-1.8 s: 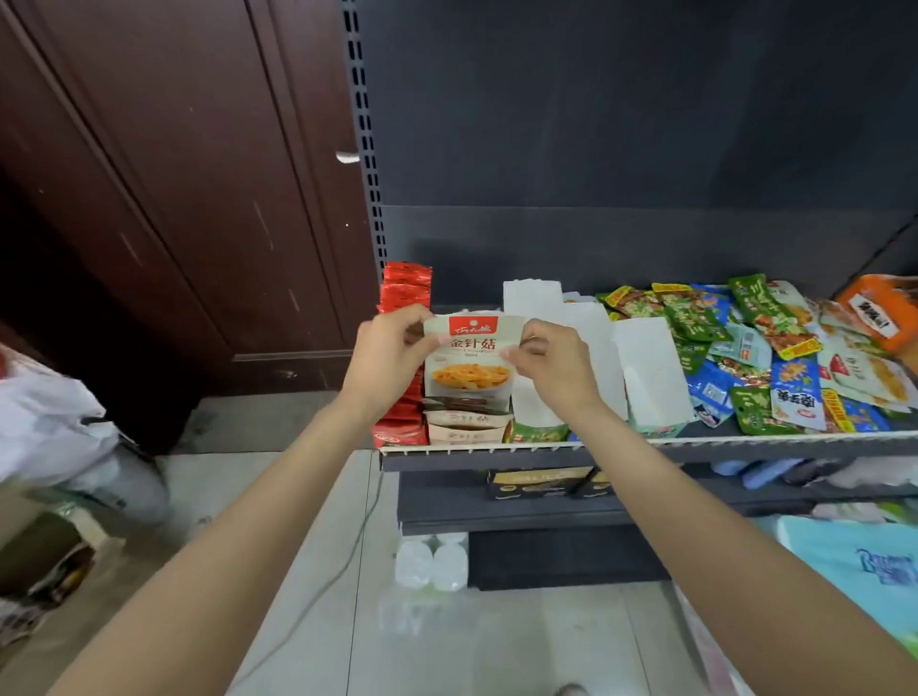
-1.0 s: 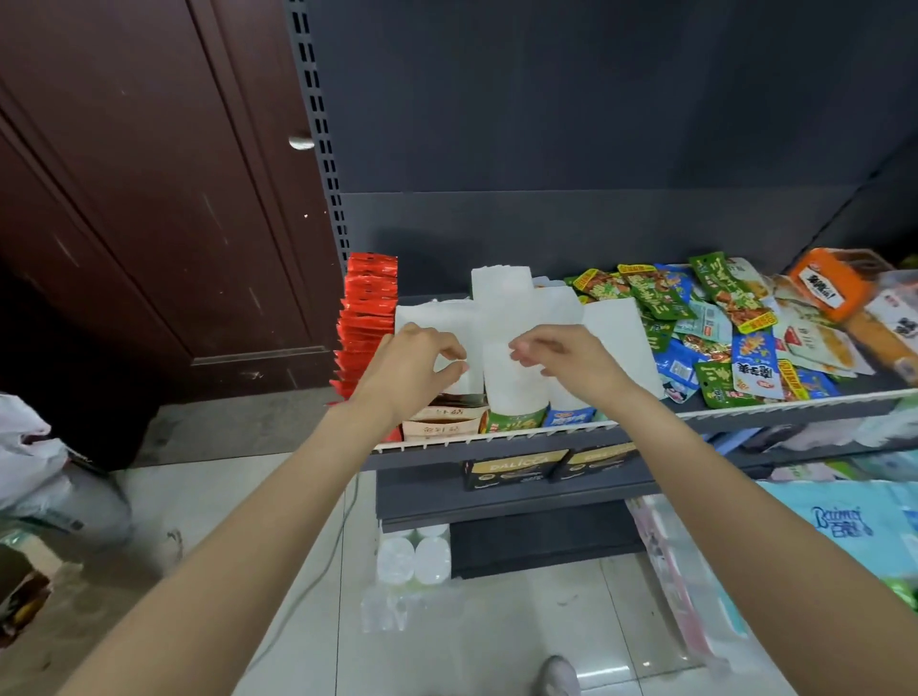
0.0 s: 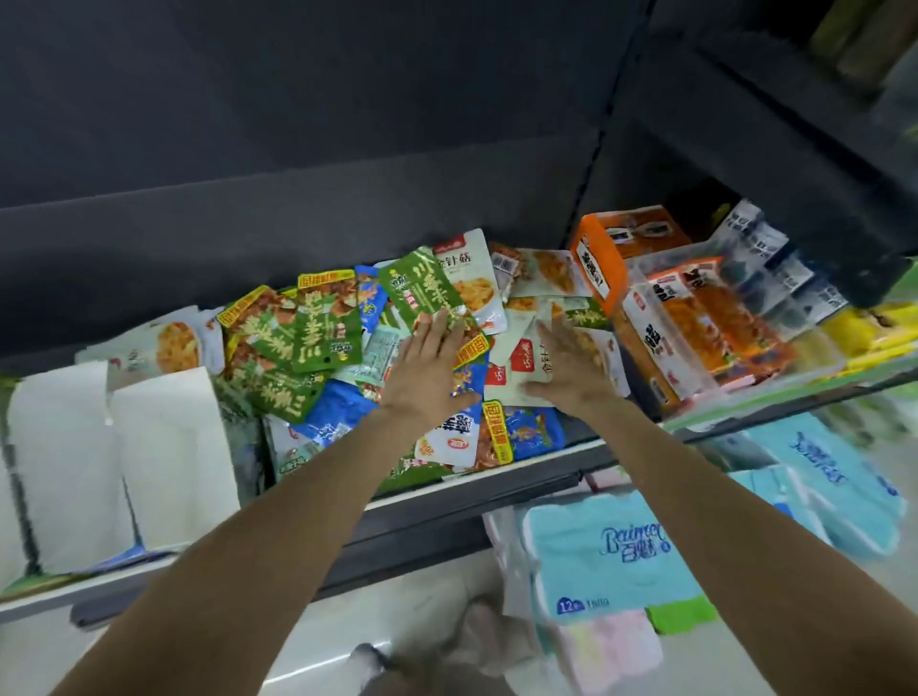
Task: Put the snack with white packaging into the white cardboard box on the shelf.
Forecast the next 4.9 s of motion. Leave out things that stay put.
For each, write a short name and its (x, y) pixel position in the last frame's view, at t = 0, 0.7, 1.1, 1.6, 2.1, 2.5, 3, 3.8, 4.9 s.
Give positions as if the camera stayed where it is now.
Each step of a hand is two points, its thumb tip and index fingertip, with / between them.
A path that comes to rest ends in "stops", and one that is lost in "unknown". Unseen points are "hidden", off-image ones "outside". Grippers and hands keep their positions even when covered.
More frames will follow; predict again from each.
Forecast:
white enoki mushroom snack packet: (577, 359) (571, 307) (428, 340) outside outside outside hidden hidden hidden
white enoki mushroom snack packet: hidden (564, 363) (564, 363) (564, 363) (564, 363) (564, 363) (564, 363) (562, 365) (463, 353)
left hand: (479, 390)/(456, 314) (503, 370)/(486, 313) (418, 328)/(431, 319) outside outside outside outside (473, 402)/(439, 321) (435, 333)/(449, 337)
right hand: (520, 383)/(540, 318) (563, 318)/(576, 343) (469, 309)/(466, 279) outside outside outside outside (516, 379)/(552, 341) (492, 321)/(492, 307)

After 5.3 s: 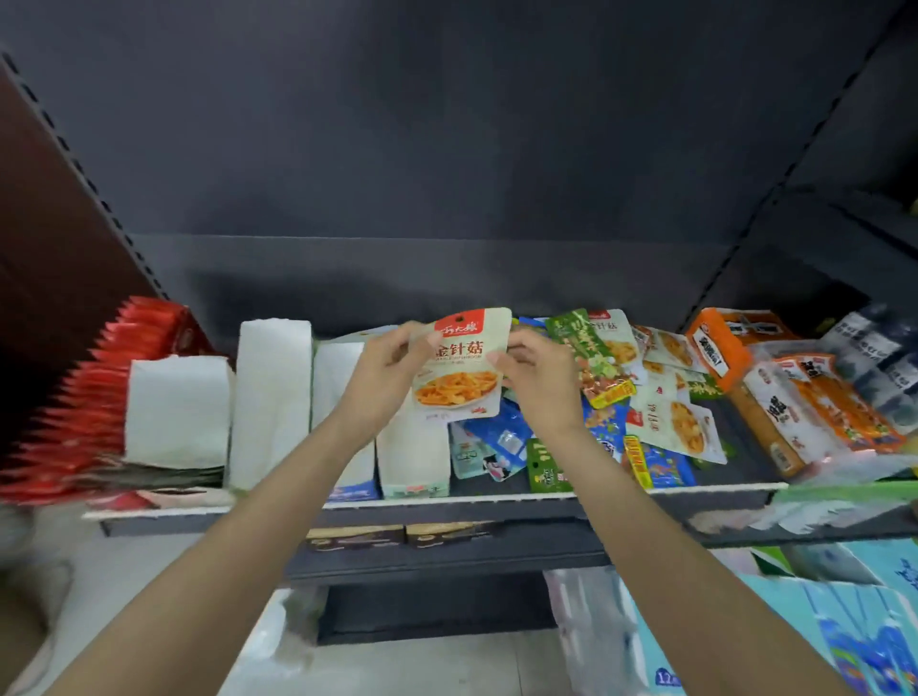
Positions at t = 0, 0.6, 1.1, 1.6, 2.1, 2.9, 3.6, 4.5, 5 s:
white enoki mushroom snack packet: (459, 364) (122, 391) (132, 450) hidden hidden hidden hidden hidden hidden
white enoki mushroom snack packet: (674, 426) (674, 426) (674, 426) (674, 426) (674, 426) (674, 427) (688, 432) (533, 365) (276, 372)
left hand: (438, 330)/(456, 339) (69, 362)/(86, 361) (103, 428)/(120, 420) (130, 429)/(159, 423) (464, 421)/(466, 406) (614, 453)/(603, 390) (616, 453)/(607, 388) (502, 333)/(502, 339) (242, 339)/(237, 346)
right hand: (491, 353)/(487, 354) (183, 377)/(199, 384) (160, 426)/(168, 423) (195, 421)/(193, 425) (529, 419)/(534, 407) (644, 447)/(669, 423) (681, 420)/(688, 399) (548, 350)/(542, 334) (327, 358)/(317, 343)

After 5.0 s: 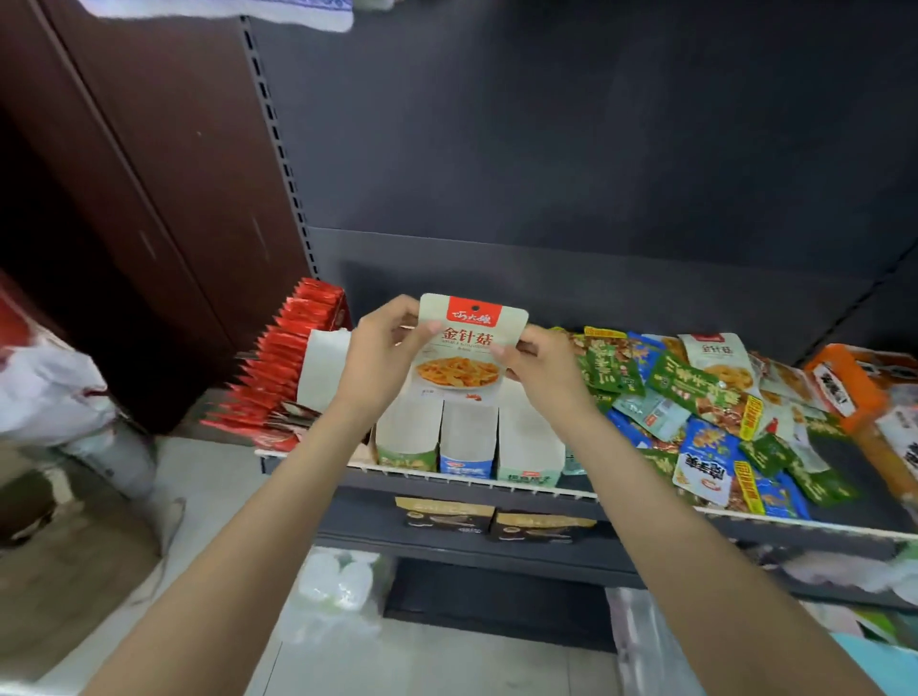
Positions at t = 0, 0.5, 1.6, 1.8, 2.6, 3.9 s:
white enoki mushroom snack packet: (462, 349) (322, 355) (309, 420) hidden hidden hidden
white enoki mushroom snack packet: (720, 364) (720, 364) (720, 364) (720, 364) (720, 364) (505, 329)
left hand: (438, 318)/(440, 323) (293, 327)/(292, 330) (311, 376)/(324, 383) (372, 359)/(387, 361) (676, 401)/(653, 347) (482, 310)/(492, 296)
right hand: (494, 343)/(484, 330) (366, 342)/(365, 349) (349, 397)/(348, 400) (434, 375)/(425, 371) (749, 379)/(753, 381) (531, 334)/(534, 331)

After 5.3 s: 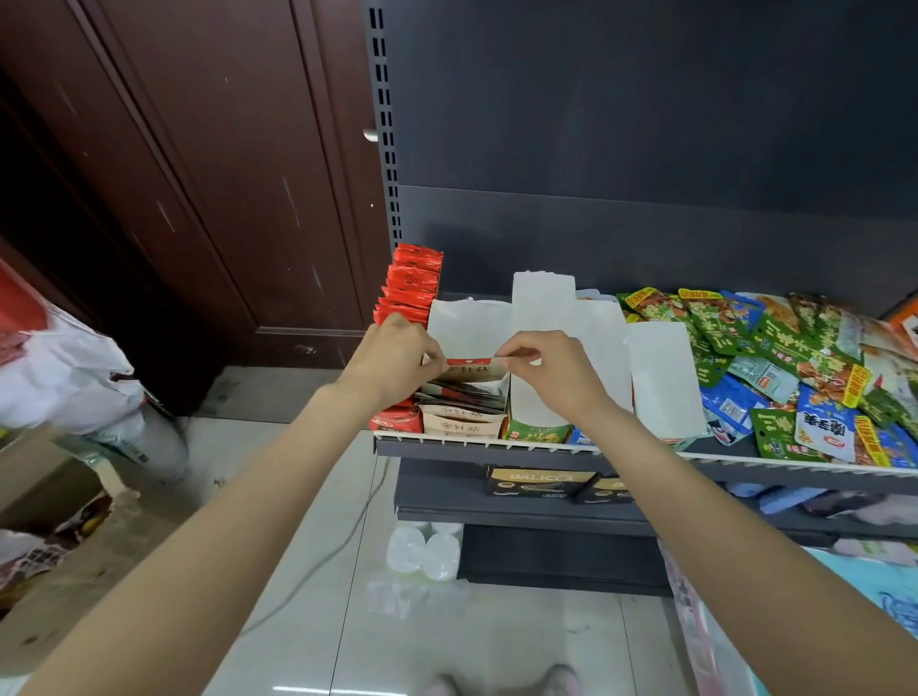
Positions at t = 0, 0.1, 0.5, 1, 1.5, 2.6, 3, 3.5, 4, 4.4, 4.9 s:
white enoki mushroom snack packet: (881, 332) (881, 332) (881, 332) (881, 332) (887, 336) (844, 323) (718, 293) (489, 324) (475, 381) hidden hidden
left hand: (444, 361)/(441, 362) (456, 365)/(455, 361) (620, 318)/(626, 311) (811, 352)/(772, 300) (800, 372)/(783, 308) (827, 303)/(821, 304) (705, 274)/(703, 281) (462, 297)/(453, 270) (448, 369)/(451, 368) (601, 323)/(611, 324) (852, 382)/(836, 341)
right hand: (500, 356)/(492, 355) (501, 368)/(492, 371) (672, 332)/(656, 323) (823, 349)/(853, 322) (838, 345)/(849, 325) (902, 289)/(903, 278) (772, 277)/(771, 257) (521, 312)/(517, 301) (498, 369)/(490, 370) (664, 337)/(650, 331) (886, 394)/(896, 380)

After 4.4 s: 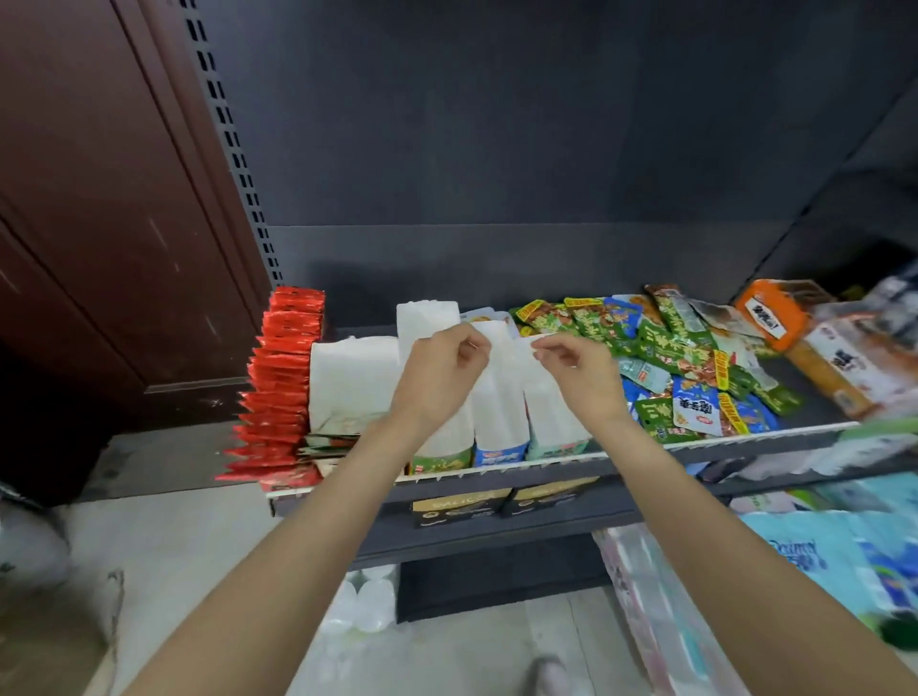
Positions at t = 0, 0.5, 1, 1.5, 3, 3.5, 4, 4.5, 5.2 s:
white enoki mushroom snack packet: (740, 353) (740, 353) (749, 334) (753, 312) (360, 405) hidden hidden hidden hidden
white enoki mushroom snack packet: (724, 317) (724, 317) (724, 317) (724, 317) (724, 317) (724, 317) (724, 317) (725, 317) (710, 280)
left hand: (478, 348)/(489, 347) (710, 366)/(693, 331) (689, 370)/(679, 333) (732, 310)/(731, 274) (324, 386)/(328, 381) (446, 363)/(452, 359) (695, 335)/(673, 308) (692, 352)/(678, 305) (691, 286)/(681, 290)
right hand: (541, 352)/(528, 348) (738, 371)/(745, 357) (730, 342)/(742, 344) (761, 295)/(751, 294) (391, 373)/(387, 376) (502, 354)/(491, 349) (716, 341)/(713, 334) (706, 330)/(712, 330) (759, 269)/(770, 261)

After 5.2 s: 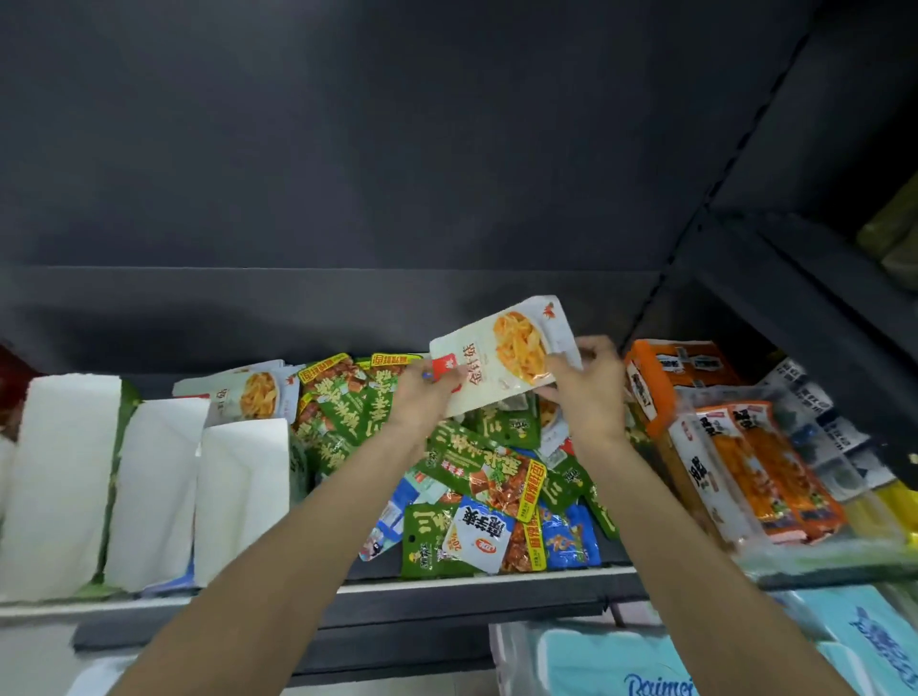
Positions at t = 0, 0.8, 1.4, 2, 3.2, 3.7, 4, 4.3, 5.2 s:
white enoki mushroom snack packet: (502, 354) outside outside hidden outside outside outside hidden hidden
white enoki mushroom snack packet: hidden hidden hidden hidden (240, 384) (337, 344) (321, 349) (219, 341) outside
left hand: (466, 363)/(460, 366) outside outside outside (310, 401)/(300, 382) (326, 350)/(321, 349) (314, 363)/(321, 362) (168, 348)/(149, 311) outside
right hand: (544, 350)/(562, 339) outside outside (23, 478)/(2, 468) (348, 399)/(363, 359) (380, 330)/(386, 354) (351, 344)/(337, 347) (247, 377)/(231, 351) outside

